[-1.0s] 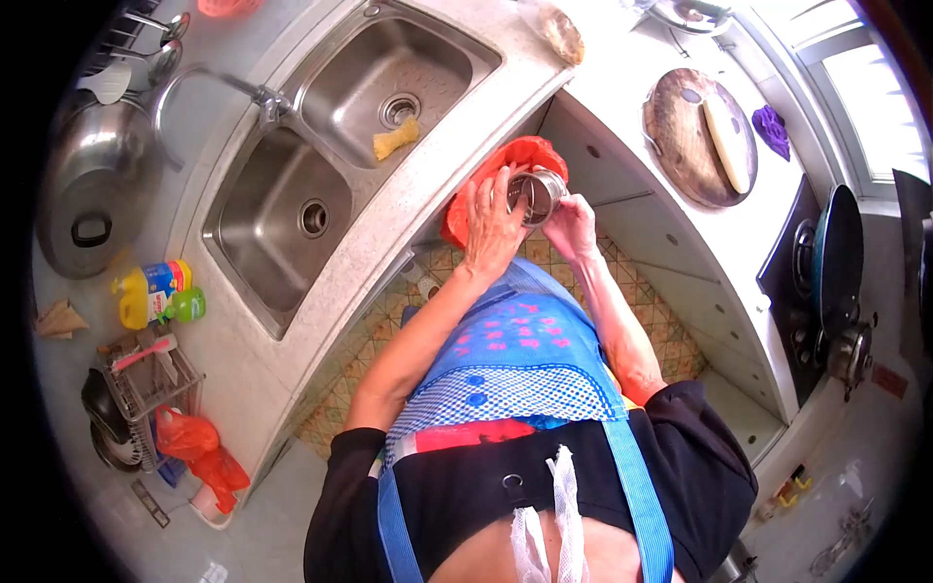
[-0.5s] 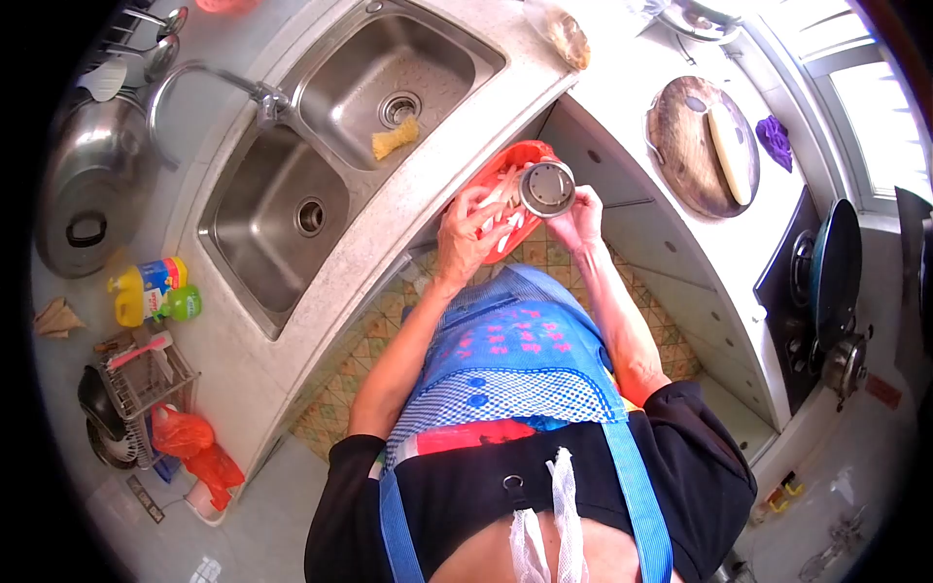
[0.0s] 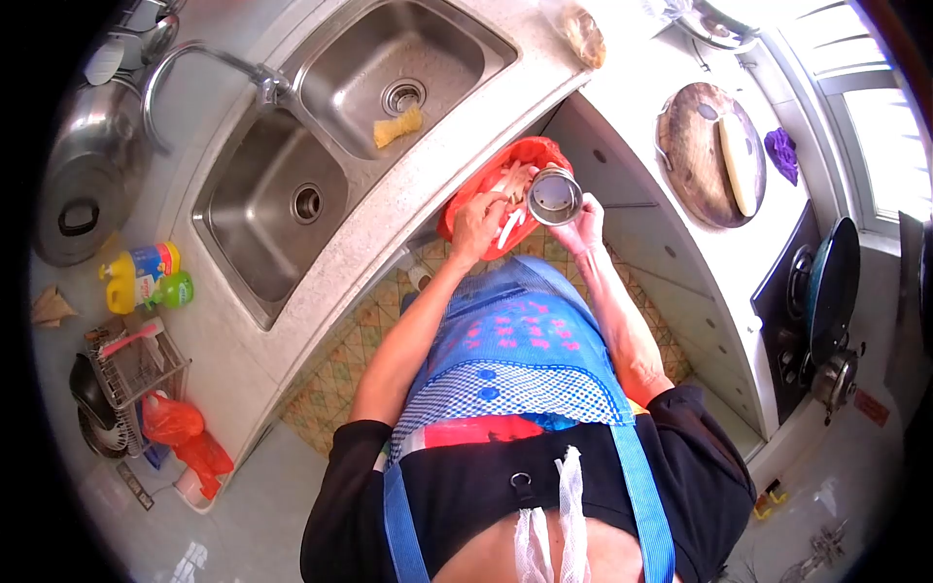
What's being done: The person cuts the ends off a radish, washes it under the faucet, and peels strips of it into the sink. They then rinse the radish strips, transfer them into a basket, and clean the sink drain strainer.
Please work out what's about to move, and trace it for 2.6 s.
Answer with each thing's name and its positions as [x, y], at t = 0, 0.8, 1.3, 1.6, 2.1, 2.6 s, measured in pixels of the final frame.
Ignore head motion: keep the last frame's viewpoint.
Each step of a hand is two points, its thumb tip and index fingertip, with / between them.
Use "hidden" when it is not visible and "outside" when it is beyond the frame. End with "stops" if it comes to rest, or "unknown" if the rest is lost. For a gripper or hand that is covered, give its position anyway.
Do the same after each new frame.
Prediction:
metal sink drain strainer: [554, 197] [539, 204] [556, 201] [534, 204] [570, 206] [551, 209]
left hand: [507, 208]/[505, 205] [499, 209]/[491, 190] [511, 208]/[506, 200] [511, 204]/[505, 194] [501, 217]/[499, 210] [517, 213]/[514, 214]
right hand: [576, 197]/[549, 172] [564, 211]/[547, 174] [583, 205]/[562, 176] [557, 215]/[547, 175] [593, 205]/[565, 173] [581, 214]/[563, 177]

